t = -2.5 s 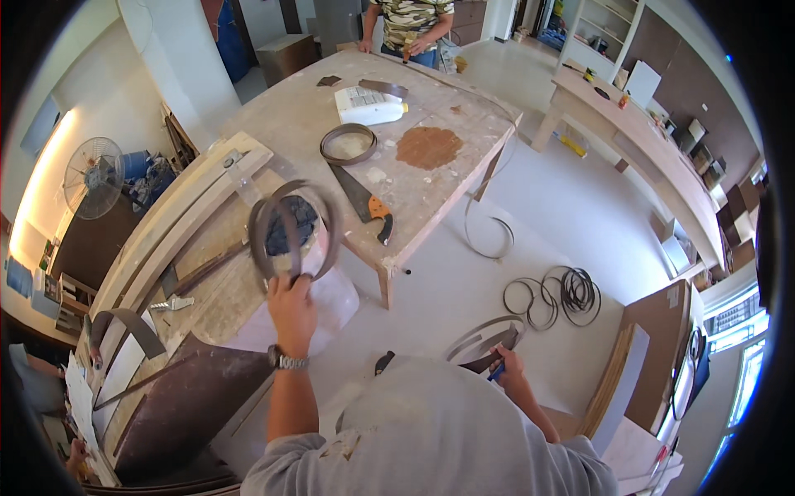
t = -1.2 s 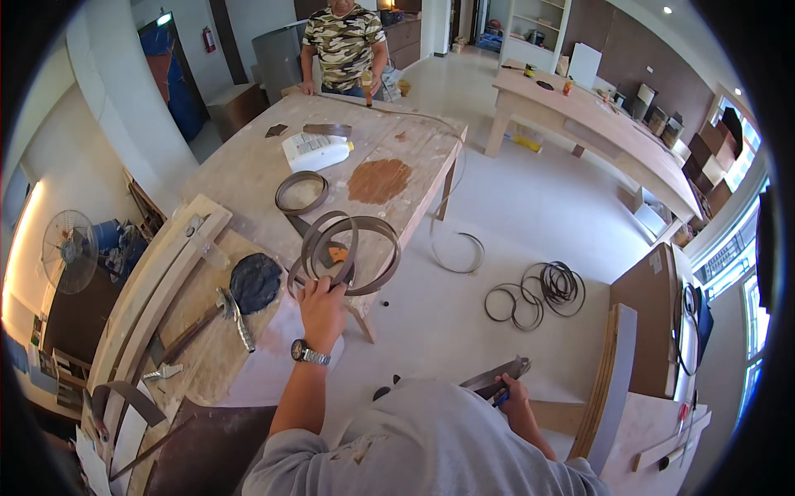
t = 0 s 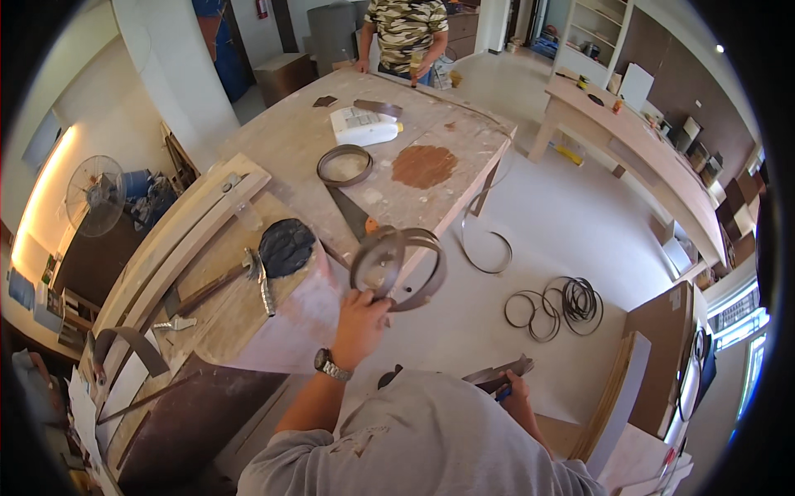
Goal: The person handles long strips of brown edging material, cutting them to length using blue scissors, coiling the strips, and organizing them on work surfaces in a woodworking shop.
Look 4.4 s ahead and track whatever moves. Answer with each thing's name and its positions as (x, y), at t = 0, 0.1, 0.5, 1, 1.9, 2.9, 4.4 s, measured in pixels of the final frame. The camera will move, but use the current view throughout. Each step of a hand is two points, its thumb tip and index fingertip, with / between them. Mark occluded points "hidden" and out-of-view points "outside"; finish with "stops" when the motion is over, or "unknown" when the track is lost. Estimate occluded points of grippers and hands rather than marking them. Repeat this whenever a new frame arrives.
small coil of brown edging: (397, 268) (411, 289) (402, 320) (464, 320) (530, 256) (592, 140) (469, 42)
large coil of brown edging: (497, 373) (496, 372) (499, 363) (540, 396) (585, 281) (600, 131) (473, 45)
long brown edging strip: (499, 371) (499, 370) (503, 358) (548, 390) (589, 281) (601, 127) (472, 43)
blue-handled scissors: (503, 391) (502, 389) (502, 391) (529, 439) (585, 310) (607, 150) (485, 51)
left hand: (384, 315)/(389, 304) (393, 332)/(394, 321) (380, 360)/(377, 350) (443, 344)/(436, 334) (534, 254)/(535, 241) (599, 146)/(598, 140) (482, 49)/(471, 39)
right hand: (509, 370)/(505, 373) (509, 368)/(506, 371) (503, 365)/(501, 370) (536, 414)/(532, 417) (586, 287)/(584, 287) (600, 139)/(597, 139) (476, 48)/(472, 49)

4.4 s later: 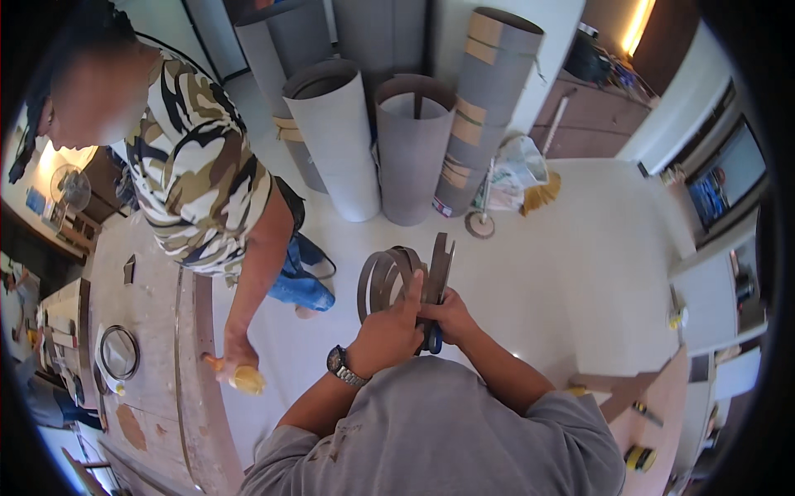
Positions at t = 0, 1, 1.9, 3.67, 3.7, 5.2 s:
small coil of brown edging: (388, 283) (270, 95) (208, 123) (150, 141) (148, 143) (117, 240)
large coil of brown edging: (435, 275) (284, 89) (223, 123) (154, 134) (152, 136) (89, 228)
long brown edging strip: (439, 267) (284, 86) (224, 121) (151, 135) (150, 137) (82, 232)
blue-handled scissors: (435, 332) (296, 88) (225, 116) (171, 123) (170, 125) (103, 213)
left hand: (418, 331)/(410, 272) (254, 147)/(233, 146) (229, 89)/(226, 104) (155, 131)/(157, 133) (154, 132)/(155, 134) (121, 225)/(121, 228)
right hand: (415, 307)/(412, 291) (274, 88)/(267, 95) (209, 113)/(204, 116) (164, 134)/(161, 139) (163, 135)/(160, 140) (104, 211)/(104, 214)

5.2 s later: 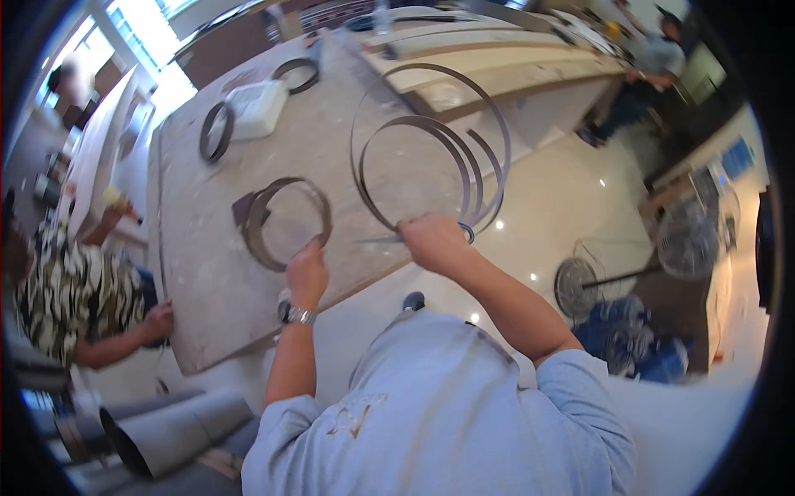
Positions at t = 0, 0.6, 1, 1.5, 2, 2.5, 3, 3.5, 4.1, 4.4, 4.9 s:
small coil of brown edging: (288, 223) (253, 240) (249, 265) (235, 290) (230, 289) (237, 287) (242, 288) (215, 218) stops
large coil of brown edging: (420, 176) (404, 182) (401, 186) (401, 190) (400, 189) (400, 191) (397, 191) (396, 193) (395, 192) (395, 193) (386, 194)
long brown edging strip: (430, 149) (380, 165) (386, 172) (384, 173) (383, 172) (382, 174) (381, 173) (381, 173) (380, 173) (379, 174) (376, 178)
blue-handled scissors: (422, 237) (412, 224) (423, 226) (409, 232) (409, 232) (406, 235) (406, 236) (408, 237) (406, 237) (406, 239) (393, 245)
left hand: (322, 253)/(320, 247) (275, 255)/(273, 249) (233, 292)/(231, 280) (241, 336)/(232, 324) (236, 335)/(226, 323) (231, 326)/(225, 311) (235, 326)/(230, 313) (234, 324)/(237, 317) (237, 309)/(242, 305) (256, 294)/(261, 291) (347, 247)/(369, 240)

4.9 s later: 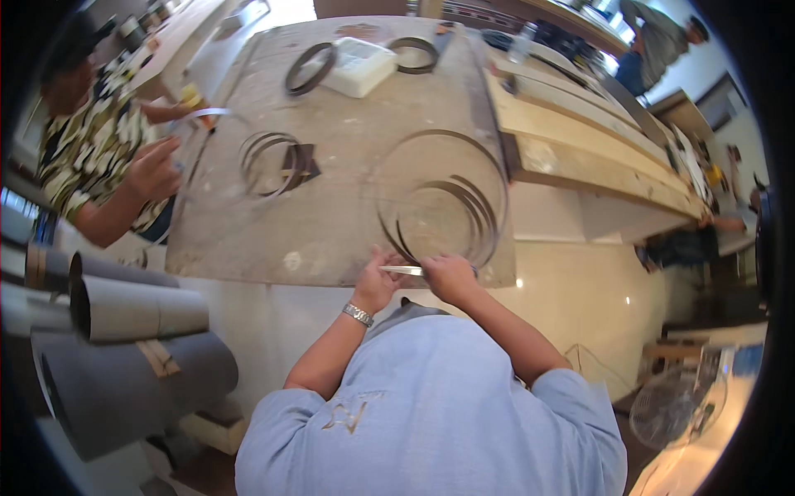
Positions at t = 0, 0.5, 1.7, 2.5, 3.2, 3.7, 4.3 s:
long brown edging strip: (441, 201) (445, 209) (436, 200) (444, 224) (429, 238) (451, 268) (476, 289)
blue-handled scissors: (420, 270) (434, 283) (505, 288) (536, 278) (535, 294) (543, 280) (556, 295)
left hand: (378, 247)/(401, 252) (398, 242)/(403, 248) (394, 261)/(398, 259) (376, 264)/(379, 266) (436, 271)/(430, 256) (475, 306)/(473, 311) (479, 314)/(473, 318)
right hand: (432, 273)/(431, 271) (440, 283)/(437, 278) (498, 259)/(503, 254) (533, 254)/(542, 241) (538, 269)/(537, 266) (539, 256)/(543, 254) (554, 275)/(556, 269)

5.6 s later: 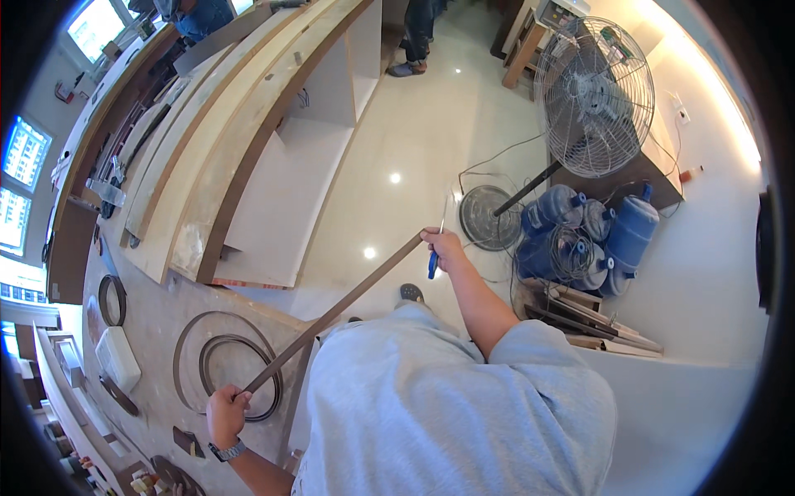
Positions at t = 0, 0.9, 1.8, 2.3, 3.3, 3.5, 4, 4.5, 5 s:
long brown edging strip: (311, 332) (327, 370) (319, 400) (302, 379) (321, 383) (323, 393) (279, 403) (247, 402) (270, 362)
blue-handled scissors: (436, 252) (425, 253) (372, 233) (368, 218) (321, 208) (289, 230) (205, 274) (173, 205) (179, 192)
left hand: (248, 397)/(245, 403) (283, 415)/(279, 414) (297, 444)/(288, 443) (291, 437)/(285, 437) (288, 430)/(281, 426) (310, 417)/(303, 412) (317, 408)/(315, 403) (292, 412)/(289, 409) (311, 356)/(304, 354)
right hand: (421, 234)/(424, 230) (408, 232)/(406, 232) (348, 218)/(348, 220) (346, 199)/(349, 203) (297, 197)/(300, 198) (263, 218)/(267, 216) (186, 275)/(191, 273) (182, 203)/(177, 203) (231, 308)/(231, 312)

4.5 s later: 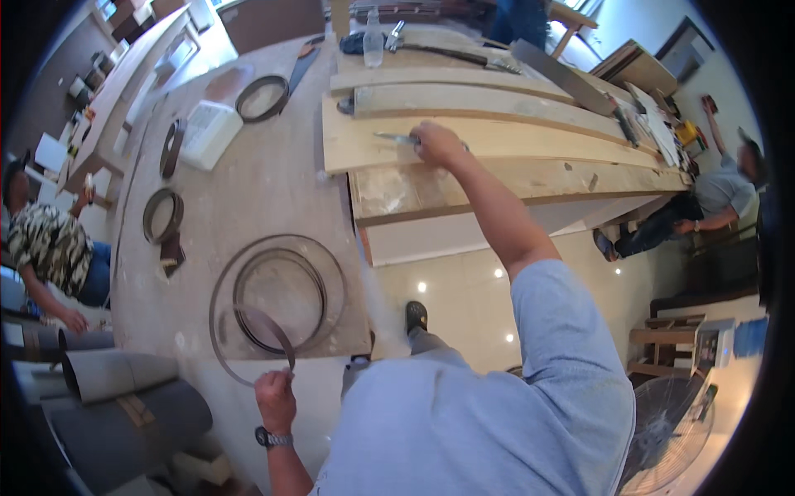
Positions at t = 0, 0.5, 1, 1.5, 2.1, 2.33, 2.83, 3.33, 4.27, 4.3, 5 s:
long brown edging strip: (267, 329) (335, 357) (417, 381) (446, 357) (528, 301) (543, 298) (594, 285) (626, 257) (655, 217) (655, 217) (654, 201)
blue-handled scissors: (412, 140) (430, 141) (430, 141) (430, 141) (430, 141) (430, 141) (430, 141) (430, 141) (430, 141) (430, 141) hidden
left hand: (289, 378)/(290, 374) (362, 383)/(359, 376) (347, 416)/(344, 413) (335, 410)/(332, 410) (338, 327)/(339, 316) (358, 321)/(355, 313) (469, 294)/(450, 293) (508, 277)/(497, 283) (574, 224)/(576, 228) (576, 224)/(577, 228) (585, 215)/(581, 220)
right hand: (418, 148)/(414, 141) (366, 298)/(354, 285) (549, 244)/(540, 215) (606, 247)/(602, 242) (613, 291)/(612, 291) (635, 297)/(633, 298) (653, 294)/(651, 294) (672, 259)/(671, 257) (684, 215)/(685, 215) (683, 215)/(685, 216) (678, 197)/(678, 196)

